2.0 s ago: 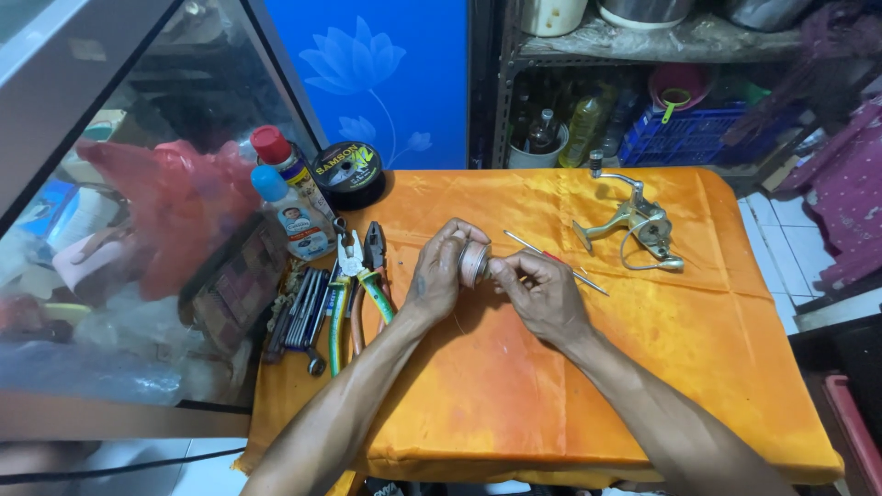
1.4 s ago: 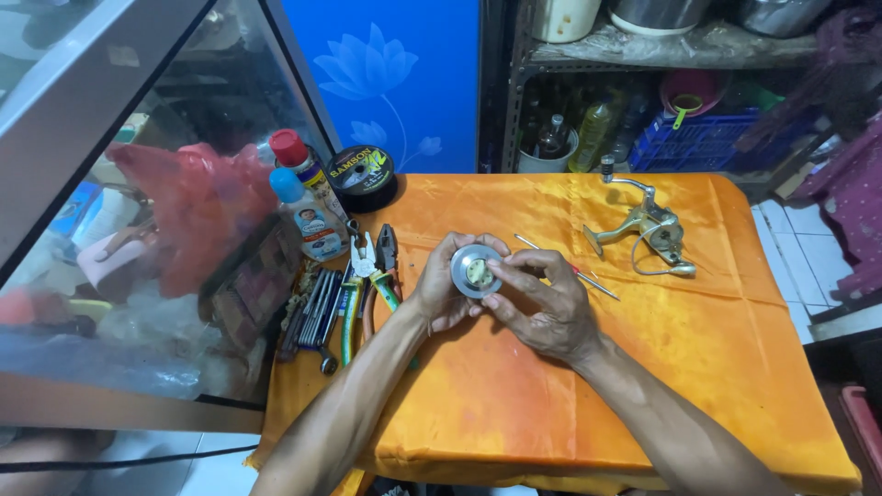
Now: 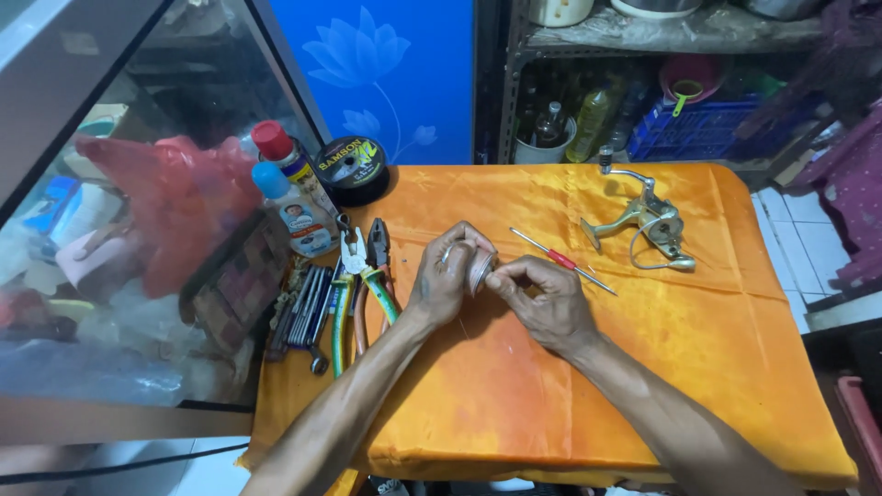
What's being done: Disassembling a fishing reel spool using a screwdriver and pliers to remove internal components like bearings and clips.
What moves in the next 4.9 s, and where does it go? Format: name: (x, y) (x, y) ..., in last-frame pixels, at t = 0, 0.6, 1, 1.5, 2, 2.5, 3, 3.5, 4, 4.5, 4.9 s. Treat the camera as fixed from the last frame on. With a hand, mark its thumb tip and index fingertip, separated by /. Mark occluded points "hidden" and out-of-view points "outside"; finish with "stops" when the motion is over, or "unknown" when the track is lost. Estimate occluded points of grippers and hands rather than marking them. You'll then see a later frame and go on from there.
silver reel spool with fishing line: (477, 270) (463, 253) (474, 261) (475, 259) (476, 258) (456, 256) (460, 253) (467, 256) stops
small black round spool insert: (488, 276) (476, 254) (490, 265) (495, 264) (493, 264) (511, 257) (512, 256) (521, 250) (540, 257) (537, 257) (529, 255)
left hand: (474, 243)/(492, 251) (452, 223)/(477, 229) (468, 234)/(491, 239) (470, 234)/(492, 236) (467, 233)/(492, 236) (443, 223)/(481, 229) (448, 222)/(485, 228) (458, 229)/(491, 236) (455, 227)/(487, 234) (455, 228)/(489, 236) (450, 219)/(491, 243)
right hand: (493, 275)/(492, 278) (492, 266)/(496, 254) (495, 262)/(496, 285) (497, 264)/(499, 271) (497, 265)/(498, 265) (526, 258)/(518, 261) (523, 257)/(513, 258) (534, 254)/(522, 253) (555, 251)/(535, 259) (549, 252)/(531, 257) (543, 253)/(531, 257)

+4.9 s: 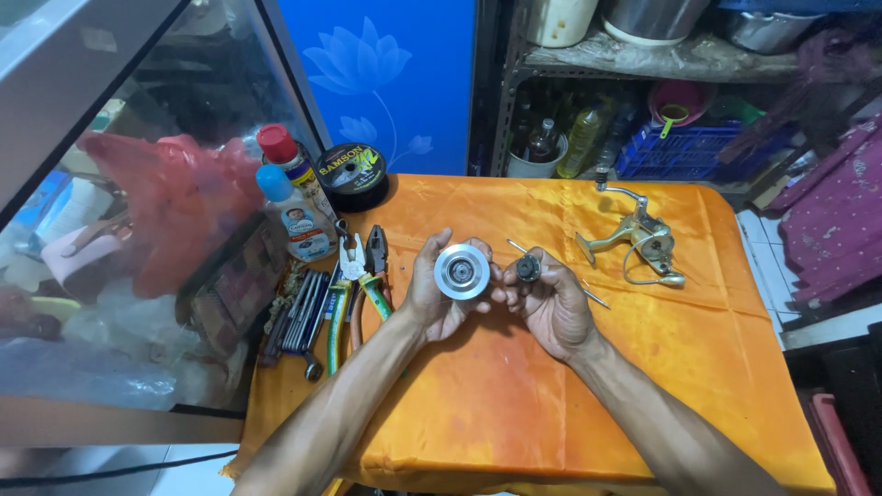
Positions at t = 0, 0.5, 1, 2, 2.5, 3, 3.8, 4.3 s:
left hand: (450, 231)/(491, 255) (442, 225)/(490, 256) (437, 224)/(487, 254) stops
right hand: (540, 268)/(528, 271) (539, 268)/(527, 249) stops

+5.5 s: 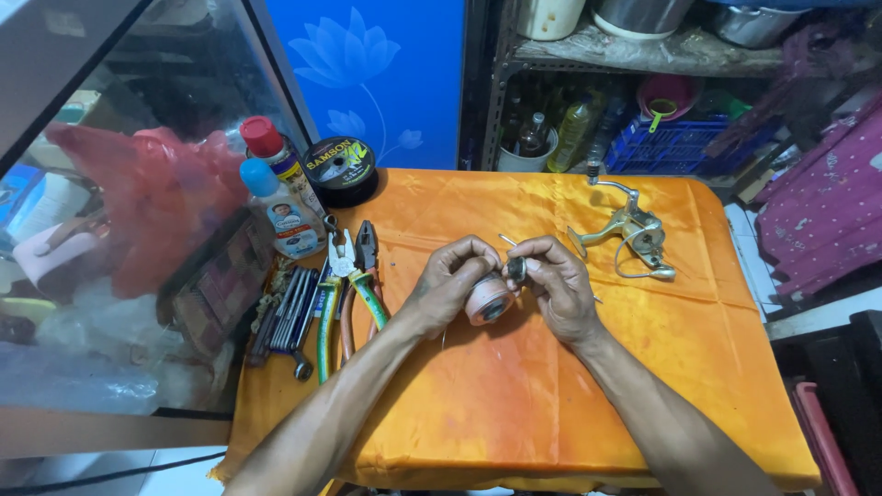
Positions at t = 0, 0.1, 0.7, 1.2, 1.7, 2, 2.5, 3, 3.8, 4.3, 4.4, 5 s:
silver reel spool with fishing line: (489, 300) (489, 301) (484, 291) (481, 272) (489, 267) (506, 295) (486, 291) stops
small black round spool insert: (515, 269) (511, 269) (499, 262) (516, 245) (522, 239) (527, 237) (512, 251) (505, 264) (505, 277) (500, 278) (499, 277) (505, 267)
left hand: (496, 260)/(504, 262) (492, 259)/(498, 258) (486, 263)/(488, 257) (445, 220)/(489, 244) (504, 264)/(491, 247) (516, 284)/(507, 274) (490, 251)/(494, 234) (494, 264)/(498, 254) (495, 273)/(491, 274) (492, 273)/(485, 279) (487, 271)/(487, 276) (489, 264)/(489, 260)
right hand: (532, 262)/(517, 250) (530, 262)/(516, 250) (509, 269)/(501, 244) (520, 255)/(515, 224) (525, 249)/(521, 219) (534, 245)/(523, 222) (512, 264)/(510, 232) (503, 278)/(506, 242) (502, 287)/(501, 260) (498, 288)/(498, 264) (498, 285)/(497, 262) (518, 263)/(503, 247)

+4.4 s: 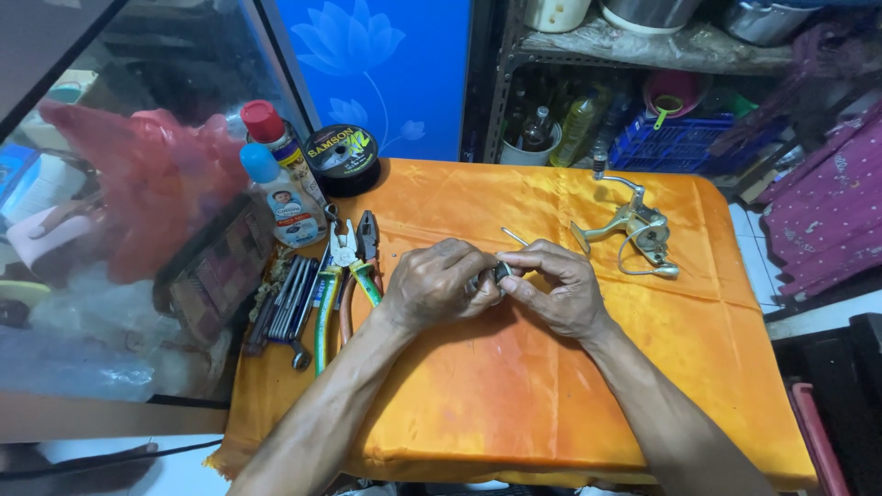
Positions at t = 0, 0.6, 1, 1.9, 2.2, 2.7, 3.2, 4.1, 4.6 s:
small black round spool insert: (502, 271) (508, 262) (512, 253) (510, 268) (511, 270) (511, 268) (513, 276) (505, 256) (506, 258)
left hand: (490, 265)/(489, 270) (492, 258)/(492, 255) (508, 265)/(501, 245) (507, 277)/(506, 262) (510, 281)/(507, 268) (510, 281)/(512, 259) (518, 287)/(522, 262) (495, 256)/(508, 249) (497, 257)/(510, 248)
right hand: (501, 280)/(499, 256) (521, 258)/(506, 242) (526, 249)/(507, 236) (521, 264)/(514, 257) (522, 265)/(514, 261) (529, 265)/(519, 263) (523, 276)/(516, 267) (516, 274)/(522, 261) (515, 273)/(515, 260)

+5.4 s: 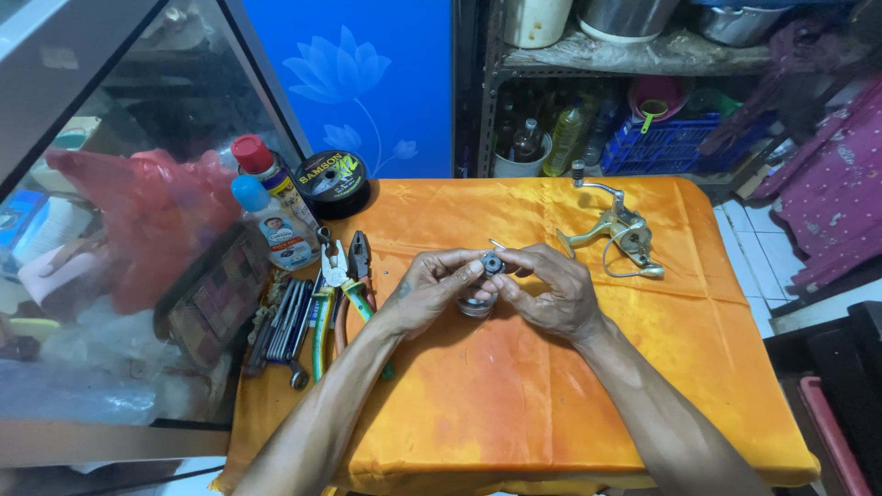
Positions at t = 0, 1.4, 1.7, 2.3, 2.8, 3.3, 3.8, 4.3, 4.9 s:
small black round spool insert: (492, 263) (458, 233) (426, 216) (475, 236) (478, 244) (482, 251) (487, 252) stops
red-handled screwdriver: (542, 271) (542, 271) (542, 271) (534, 260) (604, 268) (564, 295) (558, 294) (560, 295) (552, 305)
left hand: (482, 267)/(498, 255) (453, 237)/(463, 225) (418, 218)/(427, 210) (466, 234)/(479, 216) (468, 245)/(482, 225) (472, 247)/(487, 241) (479, 252)/(490, 240) (487, 258)/(494, 239) (485, 256)/(492, 234)
right hand: (496, 277)/(496, 252) (545, 234)/(555, 206) (572, 210)/(584, 208) (528, 266)/(530, 258) (580, 244)/(549, 242) (526, 268)/(516, 266) (520, 269)/(511, 269) (522, 269)/(511, 266) (515, 277)/(507, 278)

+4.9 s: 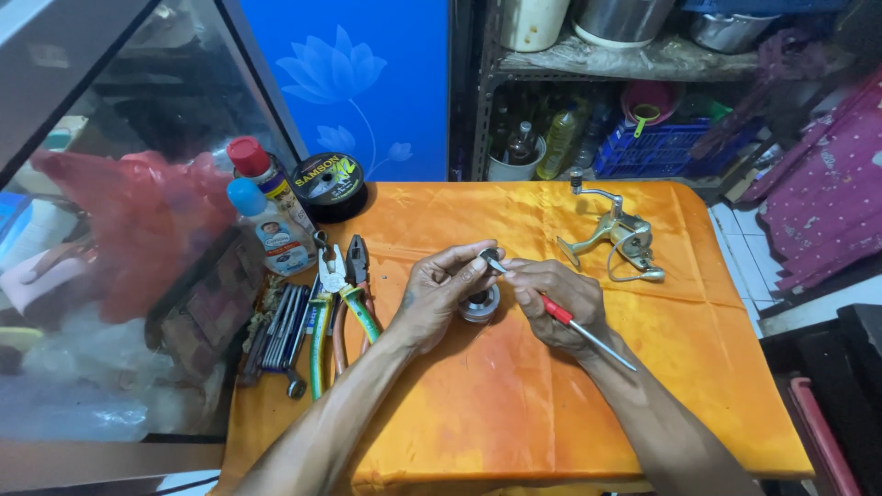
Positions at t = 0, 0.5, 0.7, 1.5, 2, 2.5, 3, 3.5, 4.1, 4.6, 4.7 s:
red-handled screwdriver: (557, 311) (564, 305) (560, 308) (567, 307) (565, 303) (552, 308) (551, 307) (567, 306) (569, 279) (569, 266) (569, 268)
left hand: (486, 261)/(492, 239) (484, 261)/(490, 240) (484, 261)/(490, 239) (484, 262)/(492, 245) (476, 254)/(490, 240) (477, 257)/(486, 238) (482, 262)/(487, 239) (475, 257)/(480, 228) (491, 274)/(487, 235) (501, 282)/(495, 244) (499, 283)/(491, 246)
right hand: (518, 283)/(509, 284) (528, 278)/(516, 280) (521, 280)/(512, 281) (529, 275)/(520, 283) (520, 275)/(519, 273) (511, 285)/(510, 281) (511, 281)/(509, 279) (526, 273)/(518, 269) (522, 262)/(521, 253) (525, 266)/(515, 260) (526, 266)/(515, 260)

